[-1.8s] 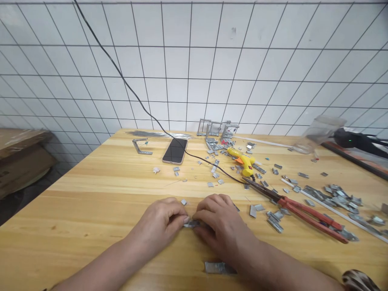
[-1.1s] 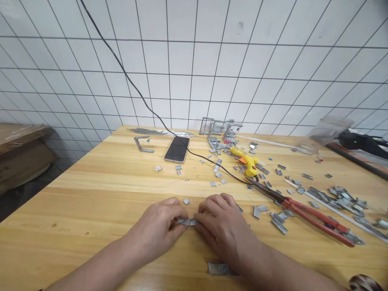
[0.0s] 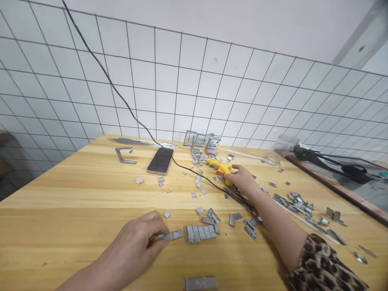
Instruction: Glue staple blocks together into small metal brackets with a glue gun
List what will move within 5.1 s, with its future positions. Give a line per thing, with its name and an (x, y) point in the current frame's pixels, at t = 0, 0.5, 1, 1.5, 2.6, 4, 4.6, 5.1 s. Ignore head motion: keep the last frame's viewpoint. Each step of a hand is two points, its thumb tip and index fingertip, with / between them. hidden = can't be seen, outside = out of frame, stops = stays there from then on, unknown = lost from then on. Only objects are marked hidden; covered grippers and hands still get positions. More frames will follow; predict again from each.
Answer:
yellow hot glue gun: (223, 169) (222, 180) (221, 204) (206, 226) (207, 229) (207, 228) stops
left hand: (159, 236)/(165, 244) (159, 240)/(166, 243) (159, 242)/(166, 245) (162, 242)/(165, 248) (162, 242)/(165, 249) (161, 243)/(164, 250) (168, 243)/(166, 248) (165, 242)/(170, 249)

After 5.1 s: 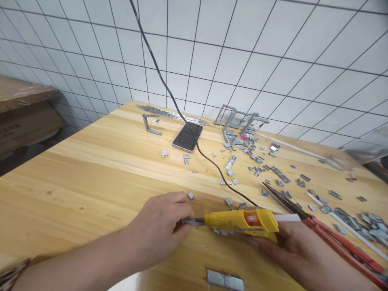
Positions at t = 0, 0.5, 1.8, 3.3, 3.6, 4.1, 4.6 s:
yellow hot glue gun: (244, 222) (242, 220) (244, 218) (240, 217) (239, 216) (239, 223) (240, 228)
right hand: (245, 232)/(236, 233) (244, 235)/(232, 228) (244, 233)/(232, 224) (241, 233)/(229, 224) (242, 233)/(234, 233) (243, 236)/(240, 245) (247, 236)/(236, 234)

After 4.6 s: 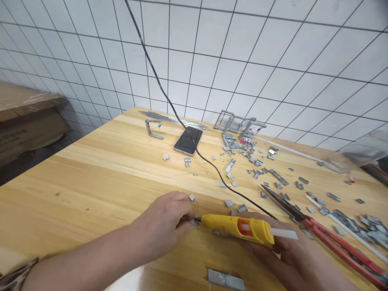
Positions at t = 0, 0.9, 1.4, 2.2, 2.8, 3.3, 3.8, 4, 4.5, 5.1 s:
yellow hot glue gun: (239, 228) (238, 228) (239, 227) (240, 224) (239, 222) (239, 223) (240, 223) (240, 223) (286, 179) (266, 157)
right hand: (245, 236)/(235, 234) (243, 237)/(229, 224) (246, 239)/(242, 245) (245, 234)/(239, 241) (245, 231)/(245, 245) (243, 232)/(237, 239) unknown

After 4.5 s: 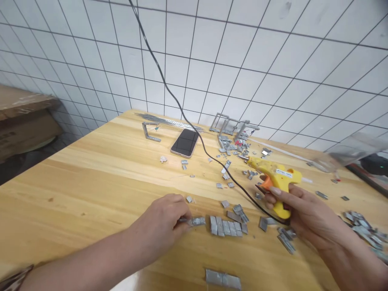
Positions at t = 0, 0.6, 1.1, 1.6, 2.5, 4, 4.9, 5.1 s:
yellow hot glue gun: (278, 179) (259, 158) (241, 161) (242, 166) stops
right hand: (270, 188)/(283, 200) (254, 161)/(258, 173) (241, 164)/(245, 167) (211, 217)/(204, 218) (201, 220)/(194, 221) (201, 221)/(198, 223) (200, 222)/(199, 226) (200, 221)/(198, 227)

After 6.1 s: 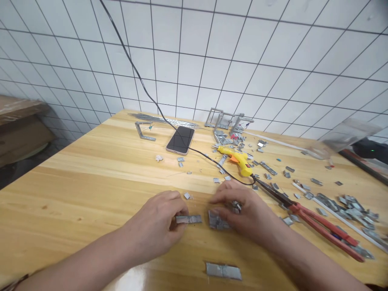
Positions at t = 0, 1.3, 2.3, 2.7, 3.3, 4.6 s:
wide strip of glued staple blocks: (223, 272) (222, 271) (192, 228) (189, 229) (184, 227) (185, 226)
left hand: (176, 221)/(184, 225) (178, 227)/(188, 221) (169, 230)/(185, 219) (169, 231)/(186, 220) (168, 228)/(186, 220) (168, 219)/(183, 212)
right hand: (215, 206)/(211, 208) (225, 276)/(223, 278) (210, 231)/(213, 239) (206, 228)/(208, 237) (203, 230)/(204, 238) (253, 189)/(251, 197)

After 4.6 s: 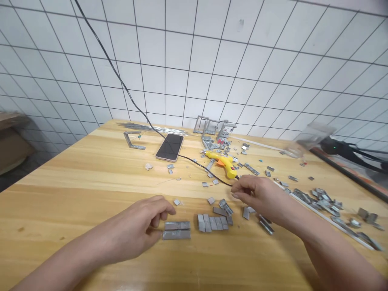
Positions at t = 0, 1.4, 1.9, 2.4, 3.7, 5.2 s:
small silver staple blocks: hidden hidden hidden (253, 178) (175, 200) hidden
right hand: (237, 191)/(236, 199) (327, 181)/(325, 177) (352, 196)/(354, 193) (260, 167)/(250, 168) (180, 195)/(174, 196) (194, 240)/(186, 233)

